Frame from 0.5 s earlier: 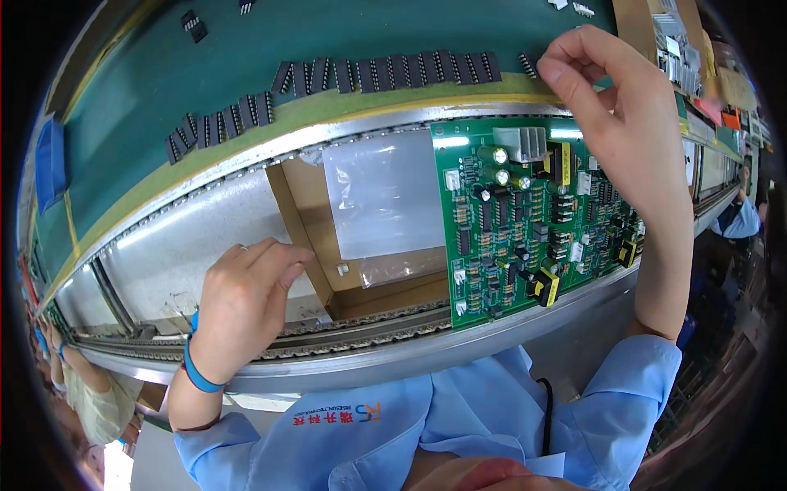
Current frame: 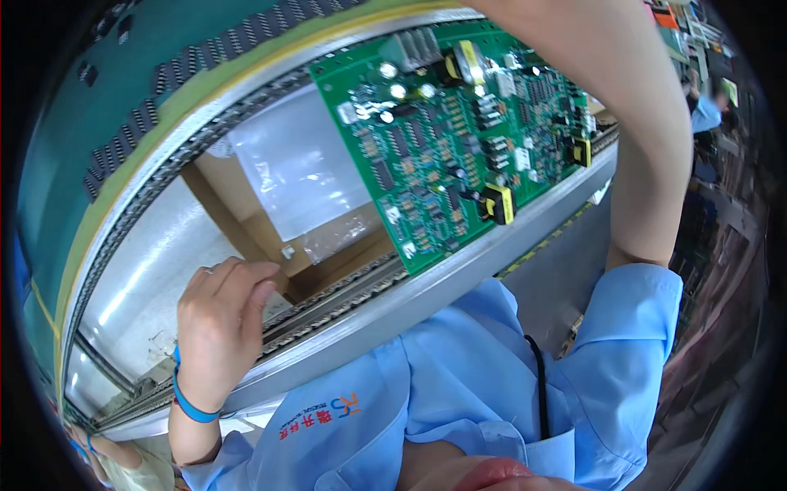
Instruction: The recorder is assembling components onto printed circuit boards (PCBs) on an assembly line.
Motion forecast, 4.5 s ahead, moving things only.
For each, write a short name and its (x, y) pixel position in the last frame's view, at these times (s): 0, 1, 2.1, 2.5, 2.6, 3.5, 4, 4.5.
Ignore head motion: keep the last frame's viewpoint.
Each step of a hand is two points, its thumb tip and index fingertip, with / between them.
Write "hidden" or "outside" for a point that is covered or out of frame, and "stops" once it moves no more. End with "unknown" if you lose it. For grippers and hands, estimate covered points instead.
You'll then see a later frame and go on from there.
black IC chip: (470, 56) (552, 165) (544, 161) hidden hidden hidden hidden hidden
black IC chip: (359, 7) (359, 7) (359, 7) (359, 7) outside (481, 209) (455, 231) (448, 234)
left hand: (264, 287)/(267, 274) (261, 301)/(263, 289) (264, 297)/(264, 281) (270, 298)/(270, 286) (271, 299)/(271, 287) (258, 314)/(258, 304) (247, 332)/(243, 321) (251, 336)/(244, 323)
right hand: outside/(503, 3) (559, 162)/(566, 161) (549, 138)/(557, 134) outside outside (499, 204)/(504, 197) (471, 223)/(482, 223) (468, 226)/(475, 222)

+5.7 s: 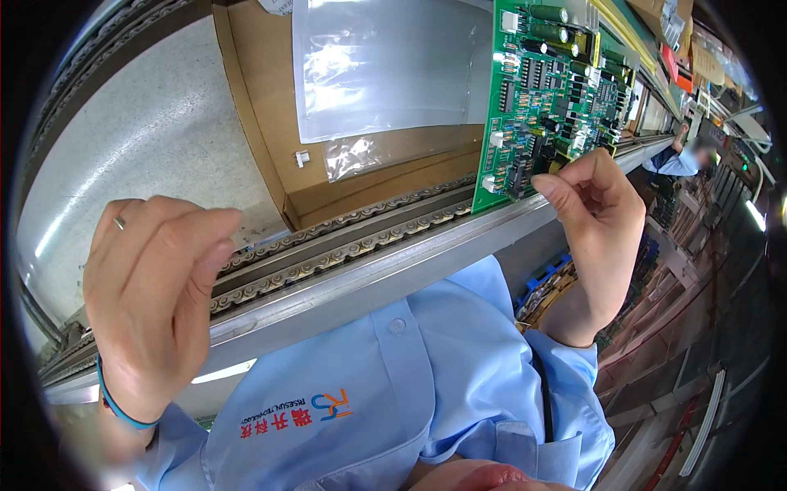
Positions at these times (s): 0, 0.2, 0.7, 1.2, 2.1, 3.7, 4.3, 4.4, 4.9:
green printed circuit board: (566, 104) (566, 104) (566, 104) (566, 104) (566, 104) (566, 104) (566, 104) (568, 103) (603, 91)
left hand: (216, 255)/(216, 232) (192, 247)/(197, 228) (329, 235)/(388, 200) (478, 197)/(507, 176) (442, 203)/(493, 167) (383, 79)/(466, 63) (362, 21)/outside (368, 22)/outside (394, 58)/(407, 45)
right hand: (529, 178)/(552, 186) (525, 173)/(548, 181) (551, 184)/(568, 180) (576, 157)/(587, 153) (576, 161)/(589, 155) (551, 204)/(573, 191) (425, 220)/(438, 196) (429, 211)/(446, 203) (539, 128)/(547, 116)

